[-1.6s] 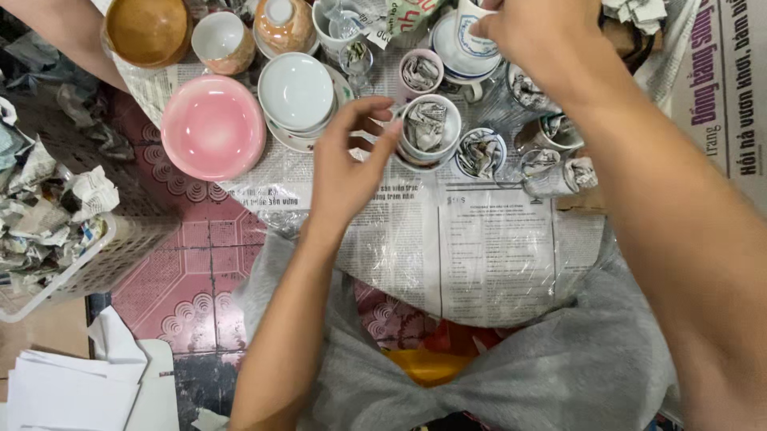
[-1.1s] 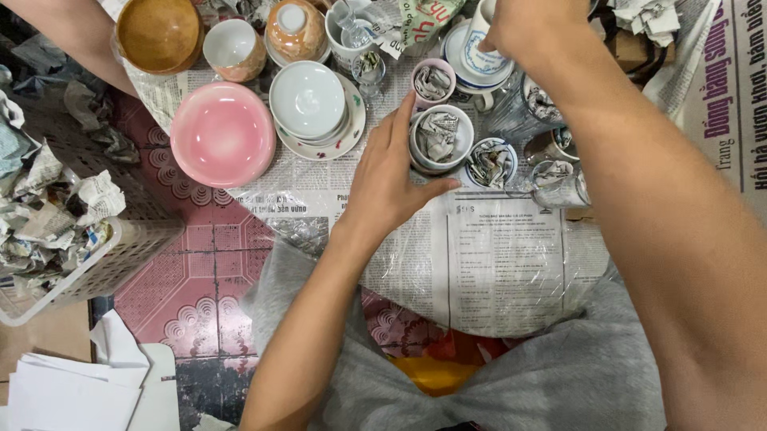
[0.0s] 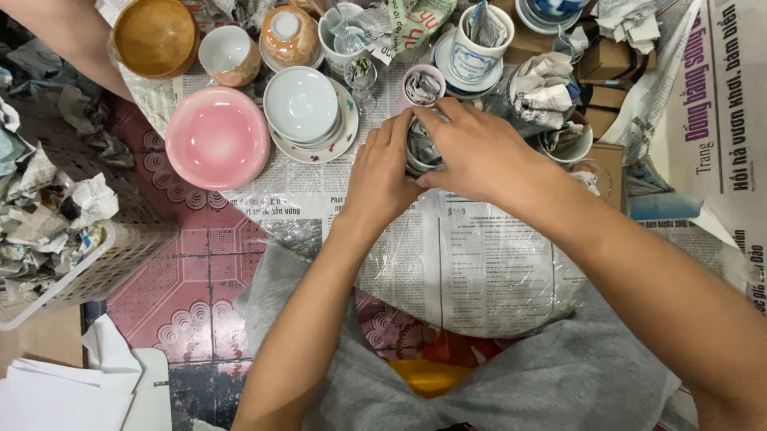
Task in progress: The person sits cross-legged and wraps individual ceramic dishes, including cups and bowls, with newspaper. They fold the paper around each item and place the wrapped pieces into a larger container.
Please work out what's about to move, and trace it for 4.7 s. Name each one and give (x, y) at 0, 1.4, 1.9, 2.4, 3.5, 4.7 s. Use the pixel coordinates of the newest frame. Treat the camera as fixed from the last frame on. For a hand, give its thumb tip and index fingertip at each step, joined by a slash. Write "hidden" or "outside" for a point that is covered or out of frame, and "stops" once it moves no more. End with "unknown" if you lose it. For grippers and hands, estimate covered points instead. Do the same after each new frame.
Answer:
newspaper scrap with green and red print: (411, 24) (411, 24) (411, 24) (425, 12) (423, 21) (480, 221)
left hand: (429, 185)/(409, 105) (445, 160)/(423, 92) (439, 170)/(425, 93) (437, 173)/(423, 91) (424, 139)/(427, 113) (465, 232)/(492, 198)
right hand: (426, 186)/(421, 100) outside unknown

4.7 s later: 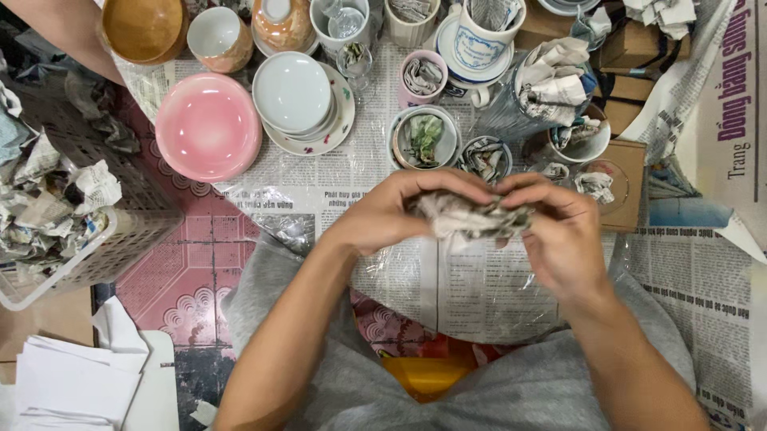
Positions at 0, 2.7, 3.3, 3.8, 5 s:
stack of small bowls with green paper inside: (423, 139) (423, 139) (430, 139) (417, 126) (410, 110)
pink cup stuffed with newspaper: (422, 75) (422, 75) (427, 77) (411, 56) (414, 52)
blue-rimmed cup stuffed with newspaper: (484, 159) (484, 159) (484, 159) (484, 159) (459, 163)
left hand: (448, 236)/(477, 200) (435, 192)/(395, 103) (436, 185)/(394, 103) (428, 171)/(382, 95) (402, 156)/(364, 83)
right hand: (511, 212)/(508, 200) (417, 86)/(431, 50) (414, 99)/(421, 42) (405, 75)/(405, 20) (479, 168)/(465, 133)

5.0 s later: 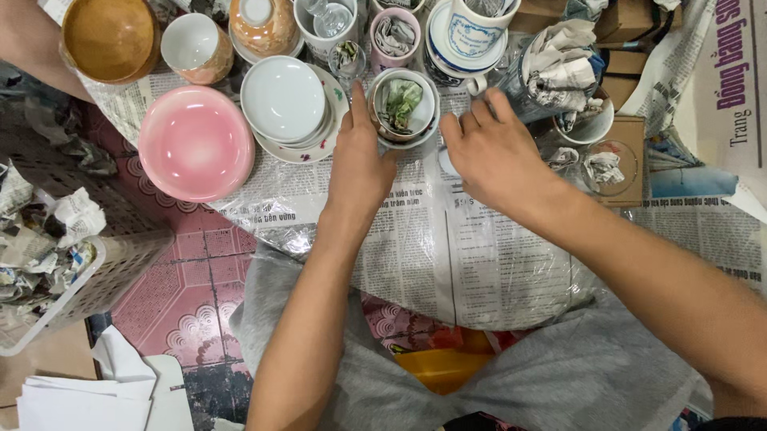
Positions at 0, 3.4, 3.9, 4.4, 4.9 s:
stack of small bowls with green paper inside: (401, 108) (392, 120) stops
blue-rimmed cup stuffed with newspaper: (455, 158) (452, 131) stops
newspaper piece with black text: hidden hidden (385, 208) (379, 208) (461, 256)
left hand: (397, 156)/(351, 83) (211, 155)/(218, 132) (361, 211)/(338, 194) (354, 202)/(330, 184) (434, 278)/(445, 233)
right hand: (478, 162)/(460, 128) (311, 124)/(297, 68) (393, 233)/(389, 193) (382, 230)/(377, 196) (460, 271)/(443, 249)

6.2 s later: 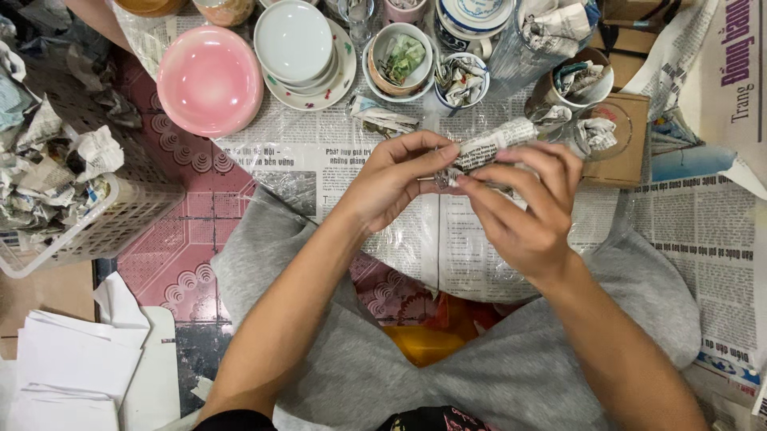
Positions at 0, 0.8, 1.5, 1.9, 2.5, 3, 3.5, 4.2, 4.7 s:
newspaper piece with black text: (489, 147) (468, 149) (451, 166) (463, 161) (466, 189) (464, 203) (458, 214) (467, 243) (460, 255)
left hand: (444, 151)/(455, 146) (435, 176)/(452, 138) (438, 144)/(442, 129) (431, 138)/(442, 140) (457, 212)/(477, 162) (448, 225)/(475, 177) (446, 229)/(470, 183) (440, 225)/(461, 202) (440, 227)/(459, 208)
right hand: (459, 188)/(461, 185) (458, 204)/(453, 205) (471, 202)/(465, 206) (501, 203)/(494, 201) (490, 212)/(490, 180) (507, 198)/(506, 185) (479, 216)/(481, 197) (484, 190)/(477, 178) (484, 191)/(462, 179)

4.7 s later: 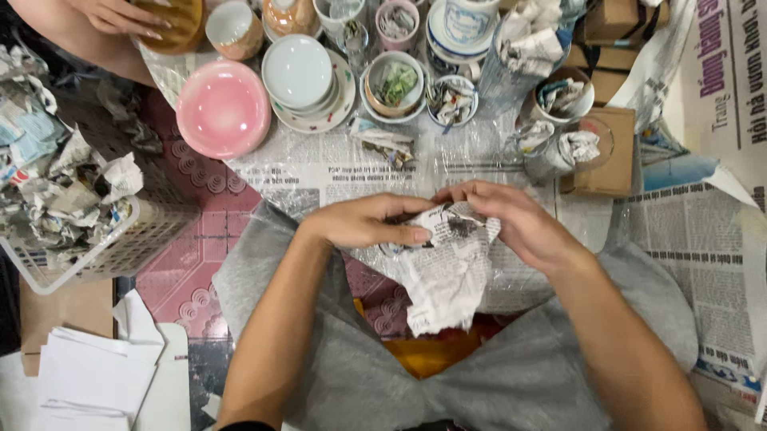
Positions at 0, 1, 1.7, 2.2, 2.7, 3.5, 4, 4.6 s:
newspaper piece with black text: (448, 263) (445, 252) (456, 243) (446, 233) (440, 229) (452, 233) (461, 245) (414, 262)
newspaper piece with blue lettering: hidden hidden hidden hidden (420, 219) (419, 197) (412, 191) (416, 196)
left hand: (427, 236)/(447, 219) (432, 222)/(450, 200) (443, 226)/(451, 197) (438, 207)/(447, 193) (427, 188)/(443, 183) (420, 179)/(437, 191) (424, 193)/(423, 181) (416, 175)/(434, 198)
right hand: (469, 201)/(449, 191) (462, 237)/(462, 211) (461, 206)/(456, 194) (459, 199)/(457, 177) (453, 205)/(457, 170) (459, 212)/(457, 188) (457, 211)/(459, 192) (447, 206)/(450, 182)

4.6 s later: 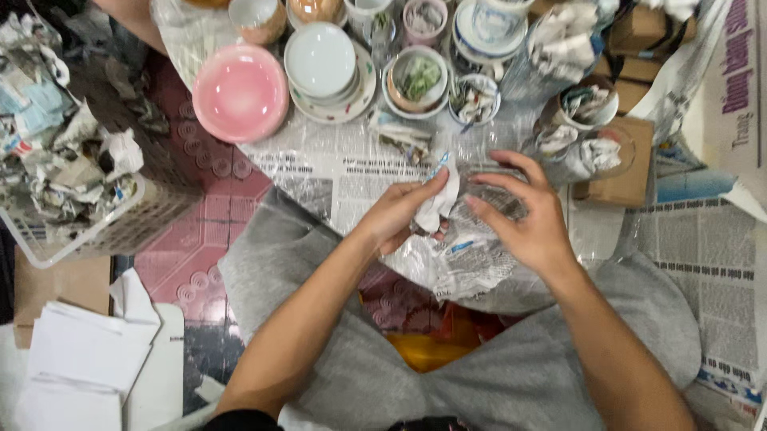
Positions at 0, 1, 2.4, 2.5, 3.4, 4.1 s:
newspaper piece with black text: (465, 263) (465, 263) (410, 229) (408, 227) (462, 229) hidden
small clear glass: (489, 199) (498, 177) (491, 177) stops
newspaper piece with blue lettering: (437, 199) (406, 188) (385, 193) (385, 193) (470, 185) (476, 209)
left hand: (439, 178)/(454, 202) (418, 238)/(389, 155) (380, 169)/(379, 180) (381, 175)/(377, 167) (452, 205)/(461, 179) (460, 212)/(465, 200)
right hand: (470, 211)/(475, 187) (486, 183)/(494, 174) (430, 210)/(435, 199) (428, 204)/(434, 195) (494, 202)/(496, 170) (509, 203)/(489, 187)

